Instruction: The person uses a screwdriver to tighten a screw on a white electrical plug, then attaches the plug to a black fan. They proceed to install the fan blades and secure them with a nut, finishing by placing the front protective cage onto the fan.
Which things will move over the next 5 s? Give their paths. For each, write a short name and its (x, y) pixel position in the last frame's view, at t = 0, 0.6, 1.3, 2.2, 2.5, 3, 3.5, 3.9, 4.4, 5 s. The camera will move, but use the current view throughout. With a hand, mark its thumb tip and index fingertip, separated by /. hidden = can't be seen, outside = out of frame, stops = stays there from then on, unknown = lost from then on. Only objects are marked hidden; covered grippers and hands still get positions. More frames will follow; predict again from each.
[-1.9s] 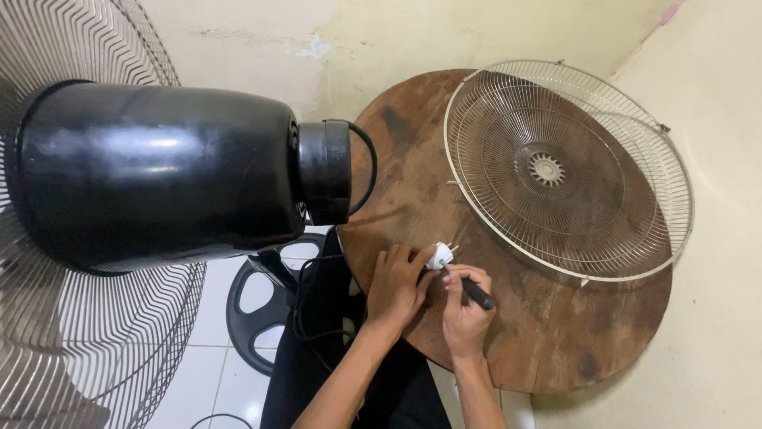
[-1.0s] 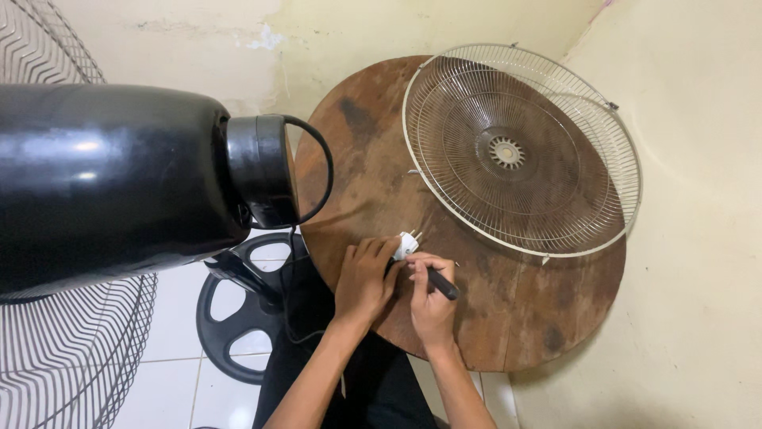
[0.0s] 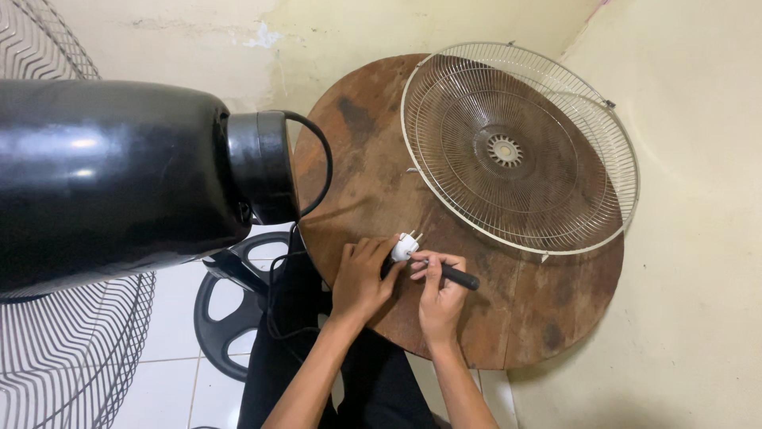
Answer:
white electrical plug with black cord: (404, 247) (403, 246) (400, 247) (391, 249) stops
left hand: (401, 266)/(397, 237) (400, 265)/(391, 239) (401, 260)/(387, 243) (389, 252)/(384, 239) (392, 263)/(385, 237) (392, 265)/(383, 235) (390, 265)/(381, 242) (391, 265)/(379, 240) (395, 262)/(386, 242) (396, 266)/(383, 246)

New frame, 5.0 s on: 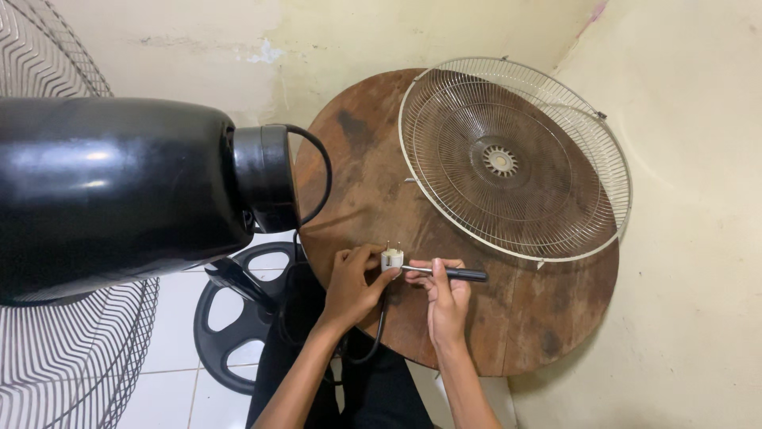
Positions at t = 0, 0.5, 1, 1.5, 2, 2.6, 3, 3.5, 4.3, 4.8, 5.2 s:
left hand: (398, 273)/(385, 254) (404, 272)/(386, 246) (397, 271)/(388, 246) (392, 258)/(389, 248) (391, 256)/(391, 258) (398, 264)/(386, 266) (385, 260)/(386, 267) (380, 258)/(389, 263) (390, 259)/(389, 258) (397, 260)/(384, 244) (381, 251)/(389, 263)
right hand: (439, 263)/(435, 264) (458, 261)/(450, 262) (455, 260)/(449, 260) (453, 257)/(448, 259) (448, 258)/(444, 258) (434, 261)/(430, 258) (435, 262)/(432, 259) (432, 265)/(426, 262) (427, 266)/(420, 263) (434, 264)/(428, 260) (435, 263)/(428, 258)

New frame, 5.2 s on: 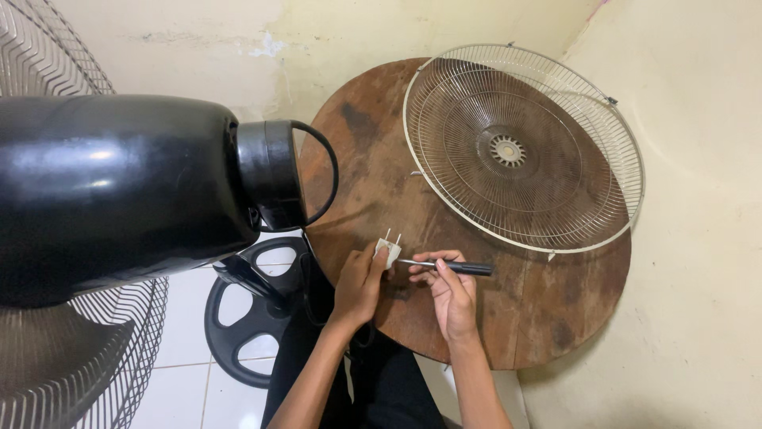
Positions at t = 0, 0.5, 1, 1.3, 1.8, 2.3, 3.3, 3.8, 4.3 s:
black-handled screwdriver: (450, 266) (452, 265) (454, 265) (452, 267) (441, 275) (445, 270) (445, 273) (434, 277) (432, 277)
left hand: (384, 250)/(393, 261) (389, 254)/(387, 250) (404, 263)/(384, 245) (399, 267)/(384, 243) stops
right hand: (441, 261)/(434, 255) (447, 261)/(438, 254) (449, 262)/(442, 254) (444, 262)/(437, 257) (419, 268)/(416, 261) (429, 264)/(426, 258) (423, 267)/(420, 261) (409, 271)/(410, 263) (407, 272)/(411, 261)

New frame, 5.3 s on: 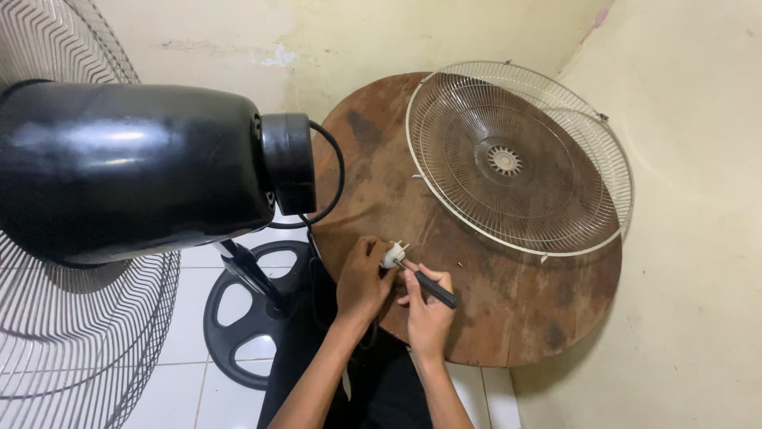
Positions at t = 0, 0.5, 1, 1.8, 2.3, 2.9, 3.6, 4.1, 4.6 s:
black-handled screwdriver: (430, 285) (433, 283) (459, 286) (429, 281) (430, 265) stops
white electrical plug with black cord: (393, 256) (391, 252) (390, 255) (391, 254) (390, 257) (396, 275) stops
left hand: (395, 268)/(390, 245) (392, 267)/(390, 243) (399, 263)/(385, 247) (389, 258)/(384, 252) (386, 259)/(385, 256) (405, 282)/(392, 268) (402, 287)/(391, 265) (404, 285)/(391, 260) (405, 284)/(392, 259)
right hand: (408, 272)/(414, 268) (411, 270)/(417, 271) (446, 274)/(446, 274) (439, 284)/(422, 261) (435, 285)/(433, 259) (423, 290)/(432, 262) (460, 269)/(468, 257) stops

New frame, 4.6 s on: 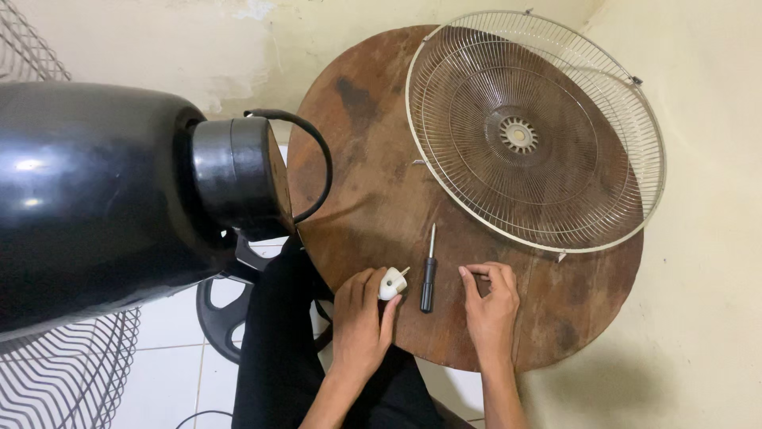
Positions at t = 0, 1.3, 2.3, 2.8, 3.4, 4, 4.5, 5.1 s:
white electrical plug with black cord: (392, 284) (393, 287) (393, 287) (391, 288) (371, 293) (385, 347) (457, 367) (591, 359)
small metal screw: (461, 267) (458, 273) (452, 270) (453, 271) (458, 273) (449, 295) stops
left hand: (398, 299)/(382, 270) (399, 301)/(384, 274) (401, 303)/(385, 273) (398, 304)/(384, 276) (370, 303)/(374, 283) (372, 355)/(379, 346) (350, 417)/(343, 420) (362, 417)/(354, 413)
right hand: (462, 270)/(469, 268) (461, 275)/(463, 268) (452, 274)/(459, 265) (453, 274)/(458, 265) (463, 273)/(470, 259) (379, 367)/(388, 323) (456, 382)/(464, 331) (615, 362)/(594, 330)

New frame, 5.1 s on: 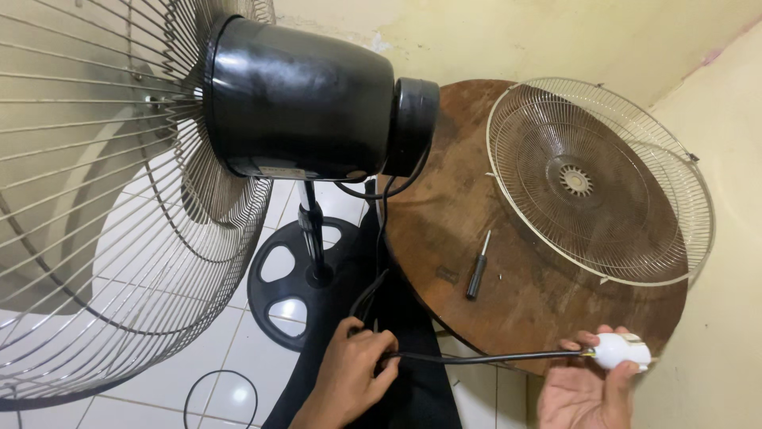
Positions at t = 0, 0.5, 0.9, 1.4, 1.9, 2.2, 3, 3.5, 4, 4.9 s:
white electrical plug with black cord: (620, 352) (681, 370) (683, 373) (639, 359) (456, 340) (449, 336) (483, 329) (525, 343) (545, 337) (541, 133)
left hand: (398, 360)/(392, 356) (325, 383)/(298, 373) (302, 345)/(282, 331) (322, 371)/(325, 361) (435, 371)/(430, 339) (415, 362)/(410, 369) (415, 353)/(409, 349) (414, 373)/(405, 369) (358, 371)/(339, 378) (389, 363)/(380, 375)
right hand: (640, 366)/(622, 343) (708, 387)/(681, 370) (711, 385)/(678, 364) (666, 376)/(644, 348) (458, 349)/(462, 318) (452, 347)/(461, 315) (469, 340)/(465, 314) (491, 347)/(481, 333) (534, 338)/(522, 322) (450, 245)/(425, 209)

